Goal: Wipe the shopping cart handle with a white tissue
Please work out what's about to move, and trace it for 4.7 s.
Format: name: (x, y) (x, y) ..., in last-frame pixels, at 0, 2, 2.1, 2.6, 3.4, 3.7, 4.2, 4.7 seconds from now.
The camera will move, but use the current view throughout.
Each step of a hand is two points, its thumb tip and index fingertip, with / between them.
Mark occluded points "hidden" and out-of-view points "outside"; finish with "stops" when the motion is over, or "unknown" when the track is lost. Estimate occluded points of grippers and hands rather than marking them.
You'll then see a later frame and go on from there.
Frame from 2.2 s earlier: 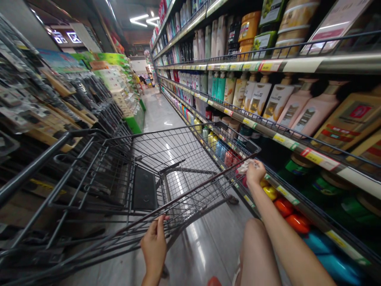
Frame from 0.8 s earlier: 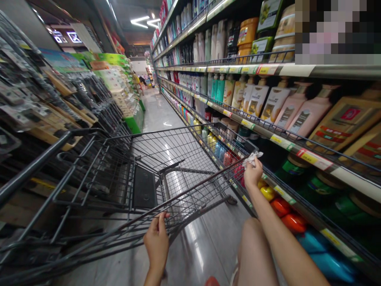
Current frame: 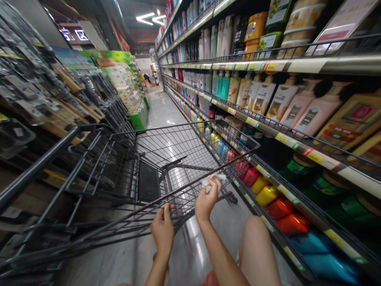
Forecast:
white tissue: (213, 182) (201, 200) (201, 199) (193, 209) (178, 210) (162, 215) (170, 215) (175, 217)
dark gray wire shopping cart: (160, 175) (158, 178) (157, 178) (156, 179) (152, 181) stops
left hand: (168, 206)/(172, 207) (168, 207)/(173, 207) (168, 207)/(173, 207) (151, 233)/(148, 223) (139, 235)/(130, 235) (136, 235)/(129, 232) (138, 228)/(136, 228) (138, 228)/(137, 229)
right hand: (206, 189)/(206, 179) (199, 196)/(199, 196) (199, 196)/(201, 196) (192, 202)/(196, 204) (177, 208)/(180, 205) (160, 209)/(165, 205) (167, 215)/(174, 210) (173, 216)/(179, 210)

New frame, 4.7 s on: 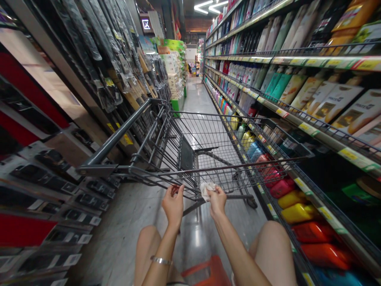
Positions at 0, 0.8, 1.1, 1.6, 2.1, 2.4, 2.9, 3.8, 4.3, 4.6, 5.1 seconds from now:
white tissue: (207, 190) (200, 193) (184, 186) (188, 186) (196, 192) (205, 198) (200, 197) (192, 196) (202, 188) (206, 196) (213, 195)
left hand: (183, 185)/(180, 186) (175, 189)/(179, 187) (171, 189)/(178, 187) (170, 187)/(176, 185) (184, 188)/(179, 186) (185, 187)/(180, 186) (186, 187)/(180, 187) (185, 187)/(180, 186) (188, 187)/(180, 187) stops
right hand: (207, 188)/(210, 186) (196, 190)/(201, 192) (180, 185)/(185, 183) (186, 188)/(186, 188) (195, 195)/(196, 193) (205, 197)/(206, 195) unknown

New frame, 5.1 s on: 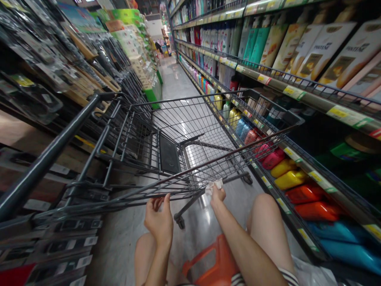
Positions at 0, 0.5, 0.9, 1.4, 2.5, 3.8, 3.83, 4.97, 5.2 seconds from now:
white tissue: (203, 190) (210, 187) (204, 184) (206, 182) (226, 178) (210, 185) stops
dark gray wire shopping cart: (179, 149) (179, 150) (178, 149) (180, 151) (181, 148) (173, 154) (173, 155) (165, 159) (165, 158)
left hand: (168, 194)/(161, 195) (169, 193)/(162, 195) (167, 198)/(158, 195) (195, 194)/(186, 185) (188, 181)/(189, 181) (175, 190)/(176, 189) (174, 191)/(175, 190) (150, 195)/(150, 195) (150, 198)/(149, 195)

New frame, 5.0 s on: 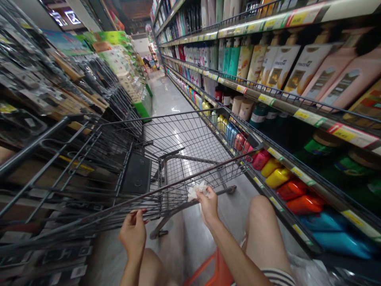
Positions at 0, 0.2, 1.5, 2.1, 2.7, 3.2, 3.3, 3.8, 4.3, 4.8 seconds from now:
white tissue: (197, 191) (198, 191) (216, 185) (217, 179) (223, 186) (221, 186) (222, 184) (220, 170) (188, 179) (235, 160)
left hand: (141, 210)/(142, 210) (141, 213)/(141, 210) (173, 193)/(175, 192) (173, 193)/(175, 193) (173, 194)/(174, 193) (173, 194)/(175, 193) (173, 194)/(175, 193) (172, 194)/(176, 193) (172, 195)/(176, 193) (170, 197)/(173, 196)
right hand: (195, 189)/(199, 188) (198, 191)/(200, 189) (213, 183)/(217, 184) (217, 178)/(220, 176) (222, 184)/(226, 186) (221, 182)/(223, 182) (220, 181)/(223, 180) (217, 170)/(222, 167) (199, 183)/(181, 173) (239, 164)/(230, 157)

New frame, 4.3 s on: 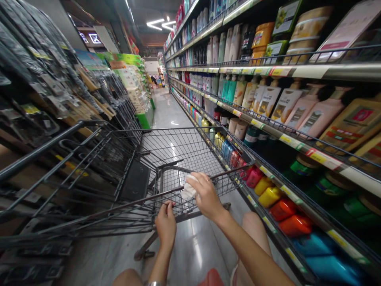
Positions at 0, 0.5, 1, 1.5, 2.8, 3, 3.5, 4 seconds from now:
white tissue: (189, 188) (231, 174) (259, 169) (232, 167) (243, 196) (245, 190) (242, 190) (239, 191)
dark gray wire shopping cart: (154, 180) (153, 180) (155, 182) (152, 187) (160, 180) (169, 177) (175, 173) (176, 171)
left hand: (170, 204)/(173, 204) (168, 207)/(170, 207) (159, 212)/(160, 214) (144, 224)/(142, 224) (178, 227)/(180, 216) (200, 204)/(203, 193) (209, 197)/(209, 189) (216, 187)/(214, 180)
right hand: (199, 192)/(184, 181) (234, 177)/(226, 171) (257, 172)/(254, 166) (231, 167)/(226, 165) (246, 201)/(246, 189) (250, 191)/(246, 182) (237, 191)/(235, 183) (240, 190)/(241, 185)

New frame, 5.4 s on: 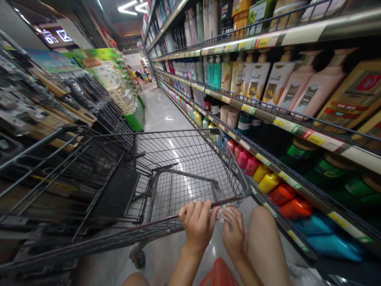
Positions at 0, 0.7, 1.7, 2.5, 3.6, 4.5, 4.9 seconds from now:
white tissue: (221, 214) (238, 188) (205, 170) (225, 196) (204, 166) (178, 251) (209, 197)
dark gray wire shopping cart: (149, 191) (133, 183) (134, 172) (138, 179) (144, 164) (148, 179) (149, 180)
left hand: (216, 207)/(211, 204) (197, 199)/(191, 198) (165, 191)/(164, 203) (172, 218)/(171, 235) (148, 199)/(149, 210) (128, 232)/(121, 209) (133, 224)/(131, 201)
right hand: (228, 218)/(222, 213) (236, 189)/(245, 181) (209, 169)/(202, 164) (228, 197)/(220, 189) (209, 167)/(202, 164) (191, 244)/(175, 246) (216, 197)/(205, 196)

